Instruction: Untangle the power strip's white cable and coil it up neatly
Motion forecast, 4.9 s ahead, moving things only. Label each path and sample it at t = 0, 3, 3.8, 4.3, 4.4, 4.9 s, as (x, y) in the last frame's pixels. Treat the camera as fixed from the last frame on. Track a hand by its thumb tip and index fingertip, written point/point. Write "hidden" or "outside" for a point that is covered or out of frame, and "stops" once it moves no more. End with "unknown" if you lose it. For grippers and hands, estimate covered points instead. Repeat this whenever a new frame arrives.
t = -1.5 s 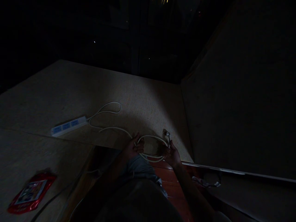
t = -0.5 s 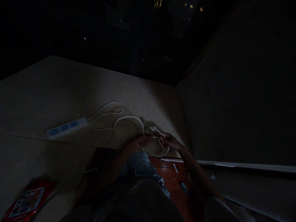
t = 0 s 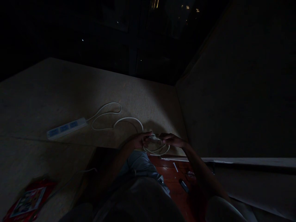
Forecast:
white power cable with plug: (154, 141) (163, 132) (160, 145) (162, 147) (163, 146) (172, 142)
left hand: (152, 132)/(149, 137) (161, 138)/(157, 133) (152, 134)/(156, 140) (150, 132)/(158, 141) (150, 131)/(158, 139) (134, 137)/(136, 134)

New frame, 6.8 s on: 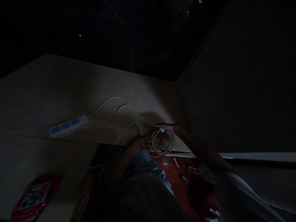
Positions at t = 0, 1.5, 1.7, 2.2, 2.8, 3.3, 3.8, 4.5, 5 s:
white power cable with plug: (160, 142) (153, 130) (153, 129) (156, 133) (160, 135) (158, 130) (160, 125) (166, 127) (168, 125)
left hand: (148, 137)/(150, 136) (143, 126)/(147, 128) (144, 127)/(147, 129) (146, 131)/(151, 129) (150, 131)/(151, 132) (150, 127)/(151, 130) unknown

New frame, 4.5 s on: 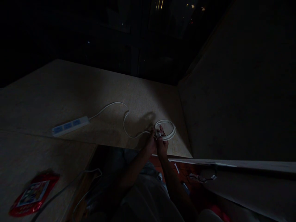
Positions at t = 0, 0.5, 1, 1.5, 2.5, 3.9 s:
white power cable with plug: (164, 130) (167, 129) (165, 132) (161, 133) (164, 134) (153, 143)
left hand: (154, 127)/(159, 132) (152, 132)/(154, 134) (146, 133)/(145, 131) (154, 136)/(151, 128) (153, 137)/(152, 138) (145, 135)/(150, 138)
right hand: (160, 136)/(158, 129) (169, 133)/(162, 129) (176, 134)/(173, 134) (174, 135)/(173, 135) (177, 132)/(175, 139) (145, 130)/(146, 136)

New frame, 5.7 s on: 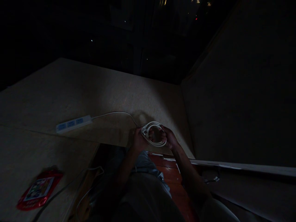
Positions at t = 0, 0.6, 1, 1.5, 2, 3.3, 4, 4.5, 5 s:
white power cable with plug: (154, 134) (157, 136) (156, 131) (154, 128) (157, 128) (152, 138) (155, 140) (153, 139) (154, 134)
white power strip with blue sockets: (74, 124) (74, 123) (74, 122) (74, 122) (74, 122) (77, 123) (88, 125) stops
left hand: (143, 129)/(148, 129) (150, 135)/(149, 135) (151, 132)/(148, 131) (152, 131)/(151, 130) (153, 130)/(154, 128) (132, 127)/(136, 128) (148, 129)/(150, 127) (149, 130)/(149, 133) (143, 125)/(143, 131)

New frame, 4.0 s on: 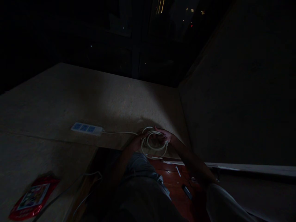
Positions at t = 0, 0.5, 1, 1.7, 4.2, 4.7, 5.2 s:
white power cable with plug: (154, 142) (152, 141) (153, 137) (148, 134) (154, 142) (159, 143) (160, 141)
white power strip with blue sockets: (86, 129) (87, 129) (86, 128) (85, 128) (92, 126) (115, 121) (118, 122)
left hand: (147, 132)/(148, 130) (148, 133)/(147, 135) (141, 127)/(141, 134) unknown
right hand: (154, 128)/(155, 137) (157, 128)/(154, 134) (164, 127)/(159, 129) (167, 137)/(168, 133) (155, 131)/(156, 134) (158, 133)/(160, 135) (157, 134)/(156, 134)

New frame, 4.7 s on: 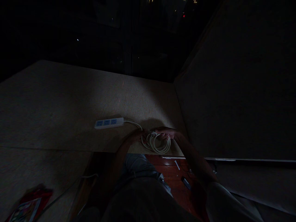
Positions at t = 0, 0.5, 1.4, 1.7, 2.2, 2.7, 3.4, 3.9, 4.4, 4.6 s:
white power cable with plug: (158, 142) (159, 141) (153, 132) (152, 133) (152, 133) (151, 133) (148, 125) (149, 125) (149, 126) (149, 128)
left hand: (147, 132)/(147, 132) (151, 131)/(152, 130) (146, 128)/(147, 128) (144, 128)/(146, 128) (143, 128)/(148, 128) (146, 136)/(145, 134) (149, 128)/(151, 127) (146, 128)/(149, 127) (148, 128)/(151, 130) (145, 130)/(148, 134)
right hand: (156, 132)/(158, 134) (155, 133)/(154, 134) (158, 125)/(156, 127) (160, 128)/(157, 128) (158, 127)/(158, 128) (155, 125)/(154, 127) (149, 128)/(151, 126) (147, 133)/(149, 125) (151, 129)/(150, 127) (153, 129)/(152, 128)

